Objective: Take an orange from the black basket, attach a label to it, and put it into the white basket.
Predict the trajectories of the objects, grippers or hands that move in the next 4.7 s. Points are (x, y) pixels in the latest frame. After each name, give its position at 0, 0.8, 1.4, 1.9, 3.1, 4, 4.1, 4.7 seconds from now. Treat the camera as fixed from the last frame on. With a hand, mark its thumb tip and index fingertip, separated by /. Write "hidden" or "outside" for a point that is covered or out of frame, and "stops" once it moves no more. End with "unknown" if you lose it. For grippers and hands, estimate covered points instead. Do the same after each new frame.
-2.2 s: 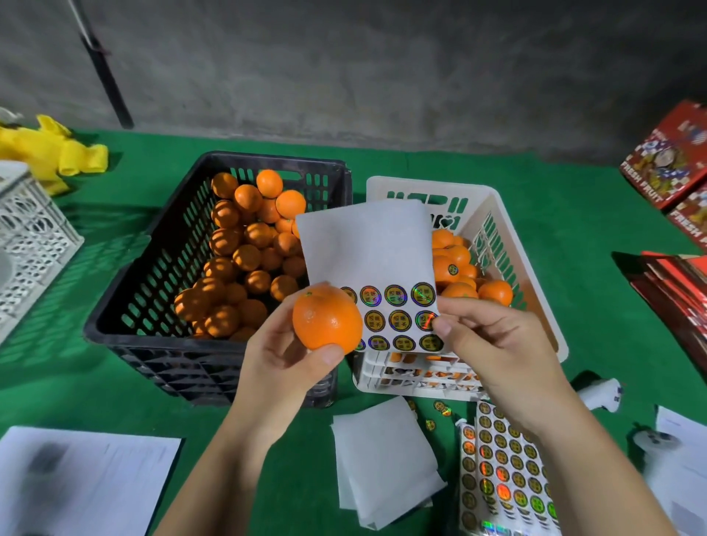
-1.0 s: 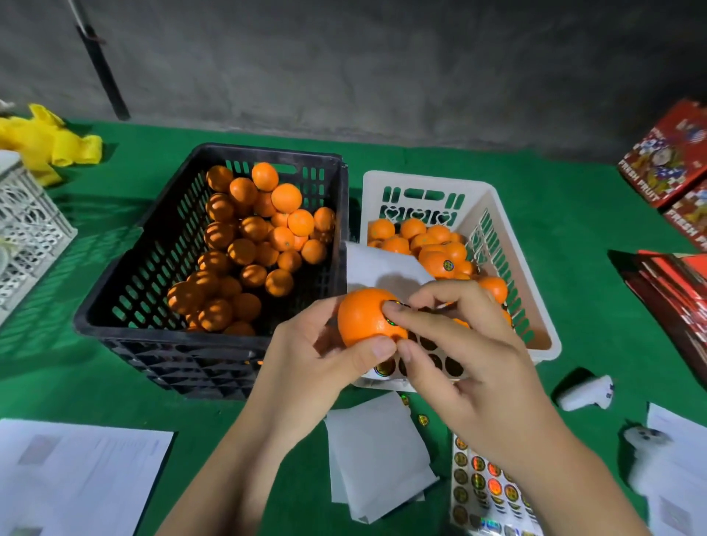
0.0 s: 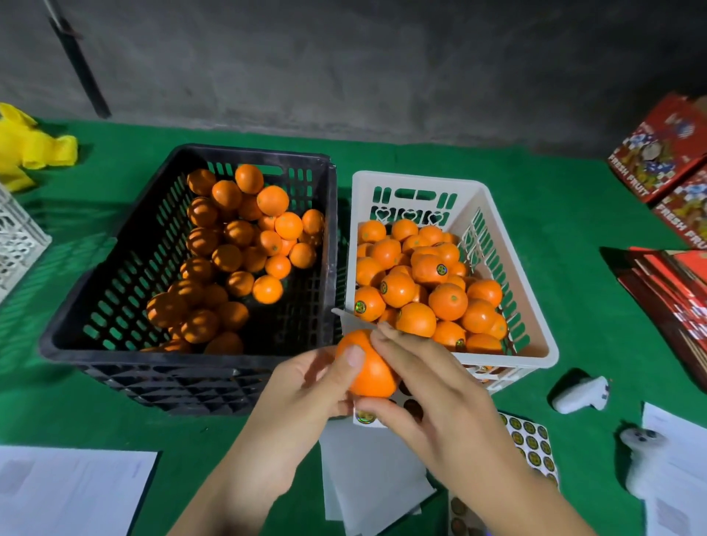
white sheet of round holographic stickers: (381, 392) (369, 292) (380, 260) (378, 261) (371, 342) (368, 365) (369, 372) (384, 347)
orange: (367, 364) (516, 331) stops
orange: (273, 200) (273, 200) (273, 213) (274, 220) (269, 355) (275, 375) (278, 376) (299, 358)
left hand: (358, 352)/(373, 351) (326, 289)/(339, 268) (286, 224)/(301, 182) (283, 240)/(263, 202) (301, 382)/(284, 296) (311, 407)/(289, 308) (314, 410)/(291, 306) (339, 385)/(313, 286)
right hand: (363, 400)/(376, 329) (411, 302)/(383, 300) (410, 269)/(400, 268) (409, 263)/(399, 265) (428, 338)/(427, 309) (415, 357)/(431, 349) (415, 359)/(424, 345) (430, 333)/(456, 336)

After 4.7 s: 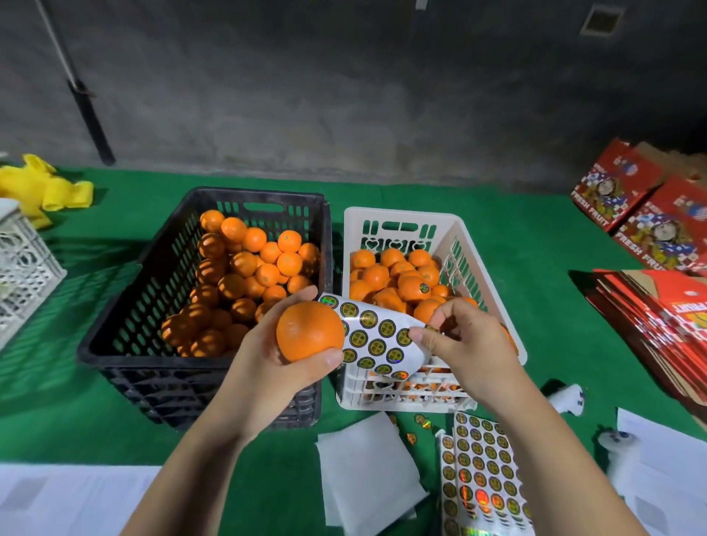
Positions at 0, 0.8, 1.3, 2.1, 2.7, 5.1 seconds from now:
white sheet of round holographic stickers: (373, 338) (363, 340) (353, 290) (364, 295) (310, 322) (339, 294)
orange: (309, 333) (304, 339) (356, 344) (368, 350) (419, 319) (429, 312)
left hand: (339, 360)/(317, 288) (337, 357)/(310, 301) (391, 374)/(357, 291) (337, 333)/(357, 308) (298, 318)/(303, 303) (288, 257)/(283, 269)
right hand: (411, 330)/(432, 332) (455, 312)/(465, 312) (367, 335)/(375, 334) (364, 355)/(364, 318) (410, 313)/(425, 309) (365, 300)/(369, 312)

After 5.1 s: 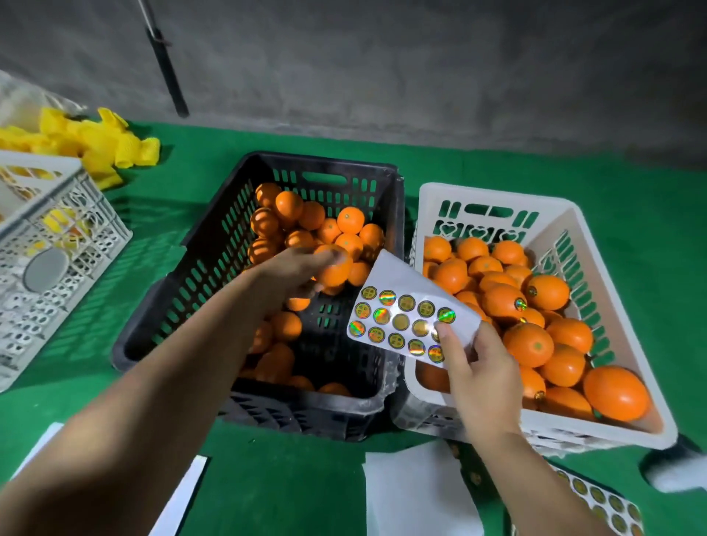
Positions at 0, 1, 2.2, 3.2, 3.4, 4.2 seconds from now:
white sheet of round holographic stickers: (411, 309) (440, 403) (461, 384) (440, 310) (438, 317) (429, 319)
orange: (331, 265) (399, 428) (405, 479) (462, 306) (469, 286) (469, 286)
left hand: (350, 253)/(342, 265) outside/(430, 369) (427, 412)/(441, 418) (374, 291)/(385, 287) (351, 286)/(361, 261) (369, 263)/(355, 261)
right hand: (447, 326)/(448, 337) (465, 433)/(457, 411) outside/(396, 469) (463, 329)/(460, 306) (458, 333)/(457, 307) (455, 339)/(453, 312)

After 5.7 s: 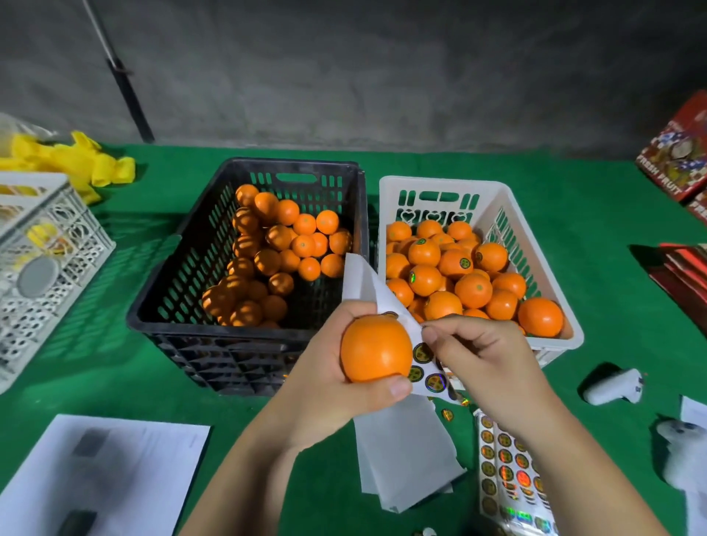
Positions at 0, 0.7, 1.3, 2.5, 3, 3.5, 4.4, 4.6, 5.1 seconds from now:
white sheet of round holographic stickers: (398, 320) (376, 300) (369, 314) (393, 281) (390, 281) (387, 280) (425, 347) (433, 356) (403, 391)
orange: (376, 349) (372, 330) (431, 309) (486, 254) stops
orange: hidden hidden hidden hidden hidden (305, 233) (388, 350) (389, 353) (380, 340)
left hand: (408, 383)/(386, 313) (407, 335)/(393, 306) (345, 313)/(358, 298) (306, 287)/(304, 269) unknown
right hand: (426, 333)/(413, 340) (397, 366)/(395, 308) (432, 330)/(446, 273) (427, 283)/(439, 250) unknown

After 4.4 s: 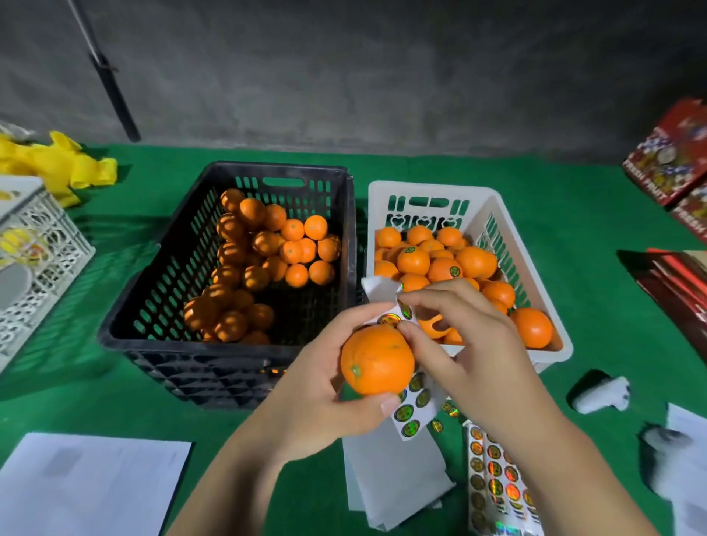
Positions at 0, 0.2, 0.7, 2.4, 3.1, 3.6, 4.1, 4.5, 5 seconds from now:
white sheet of round holographic stickers: (411, 370) (419, 380) (387, 420) (384, 291) (375, 265) (375, 267) (387, 289) (389, 319) (380, 313)
orange: (377, 360) (377, 364) (368, 351) (448, 235) stops
orange: hidden hidden hidden hidden hidden hidden (326, 266) (322, 312) (329, 333)
left hand: (394, 392)/(386, 304) (393, 404)/(391, 312) (385, 374)/(378, 310) (346, 262)/(352, 271) unknown
right hand: (403, 325)/(402, 300) (414, 327)/(405, 321) (395, 365)/(387, 349) (411, 283)/(412, 265) (401, 279)/(399, 262) (400, 282)/(397, 265) (425, 304)/(432, 277) (417, 320)/(422, 295) (422, 342)/(403, 325)

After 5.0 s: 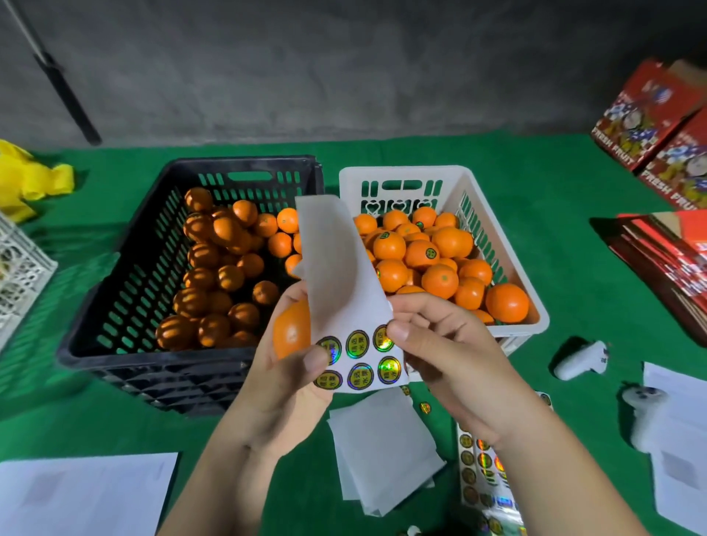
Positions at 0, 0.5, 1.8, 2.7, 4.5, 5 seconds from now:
white sheet of round holographic stickers: (348, 304) (360, 316) (408, 422) (445, 390) (353, 257) (361, 276)
orange: (296, 330) (303, 331) (361, 344) (415, 244) (461, 256) (461, 256)
orange: hidden hidden hidden hidden (294, 243) (276, 315)
left hand: (347, 351)/(332, 287) (353, 352)/(339, 292) (390, 371)/(357, 266) (388, 358)/(389, 298) (308, 236)/(304, 232) (290, 297)/(316, 281)
right hand: (392, 330)/(373, 314) (403, 316)/(393, 310) (360, 399)/(347, 318) (422, 253)/(424, 207) (374, 277)/(377, 255) (394, 299)/(443, 233)

